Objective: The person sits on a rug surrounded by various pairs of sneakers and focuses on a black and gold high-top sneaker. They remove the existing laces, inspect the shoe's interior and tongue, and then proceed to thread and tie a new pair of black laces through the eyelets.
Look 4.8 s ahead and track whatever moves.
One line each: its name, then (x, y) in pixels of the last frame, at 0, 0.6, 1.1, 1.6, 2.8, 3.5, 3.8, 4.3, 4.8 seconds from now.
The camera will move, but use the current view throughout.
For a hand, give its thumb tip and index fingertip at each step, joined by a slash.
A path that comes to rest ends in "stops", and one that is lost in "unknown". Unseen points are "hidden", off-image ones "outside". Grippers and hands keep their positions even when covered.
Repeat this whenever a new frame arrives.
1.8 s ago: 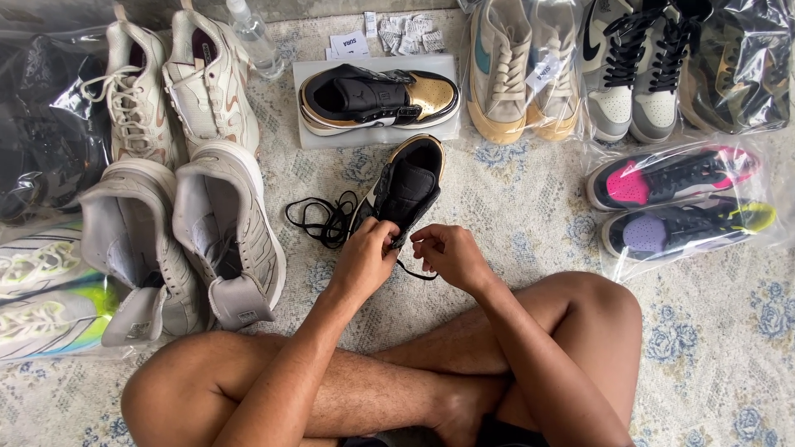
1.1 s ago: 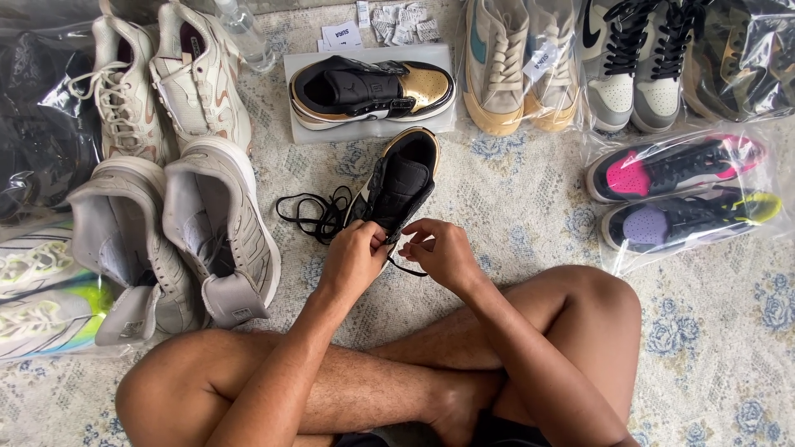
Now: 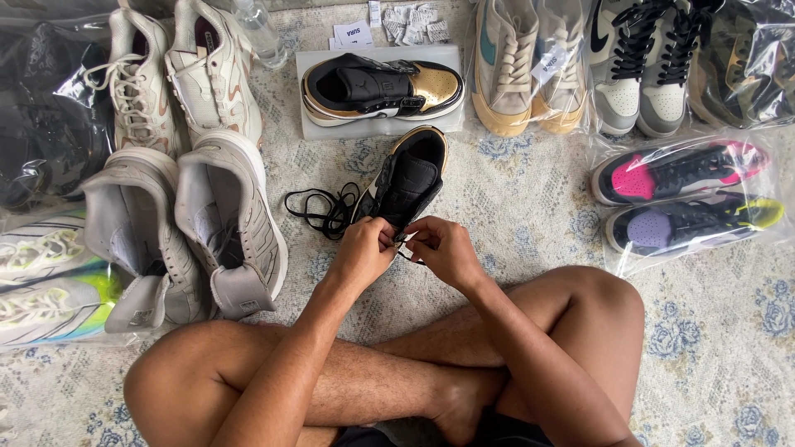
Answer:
black shoelace: (337, 212) (339, 214) (339, 214) (337, 216) (374, 227) (325, 219) stops
left hand: (392, 253)/(391, 240) (387, 253)/(393, 241) (386, 242)/(395, 231) (388, 243)/(391, 238) (363, 225)/(367, 219) (387, 234)/(391, 229) stops
right hand: (413, 247)/(405, 233) (413, 246)/(409, 240) (406, 245)/(405, 237) (404, 248)/(401, 232) (403, 252)/(401, 229) (412, 247)/(402, 217) stops

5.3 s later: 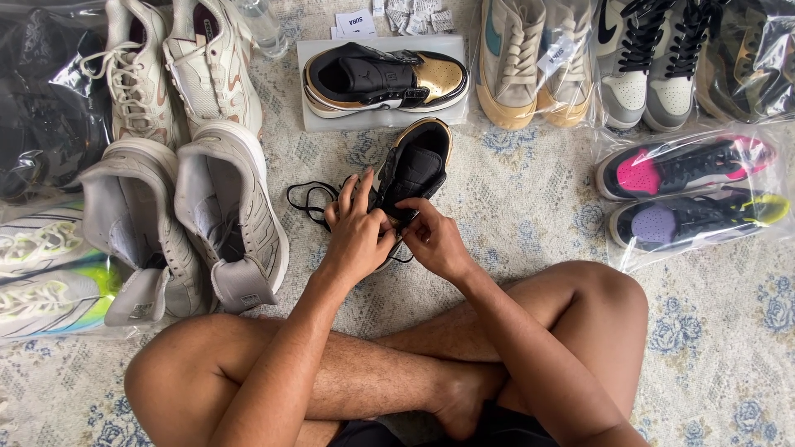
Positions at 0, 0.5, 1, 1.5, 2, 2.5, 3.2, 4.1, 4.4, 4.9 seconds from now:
black shoelace: (319, 209) (319, 209) (320, 209) (320, 210) (318, 208) (321, 209) (319, 209) (329, 194) (322, 206) (326, 207)
left hand: (391, 231)/(382, 231) (391, 231)/(388, 227) (390, 229)/(390, 229) (389, 232)/(388, 228) (391, 234)/(392, 228) (390, 235)/(384, 230) (390, 237)/(383, 236) (372, 219)/(372, 217) (394, 228)/(399, 226) (390, 233)/(394, 233)
right hand: (410, 235)/(401, 207) (409, 236)/(400, 206) (409, 238)/(400, 207) (408, 237)/(400, 207) (408, 238)/(399, 205) (409, 238)/(398, 207) (408, 238)/(398, 205) (400, 234)/(397, 207) (410, 214)/(404, 214) (405, 241)/(402, 222)

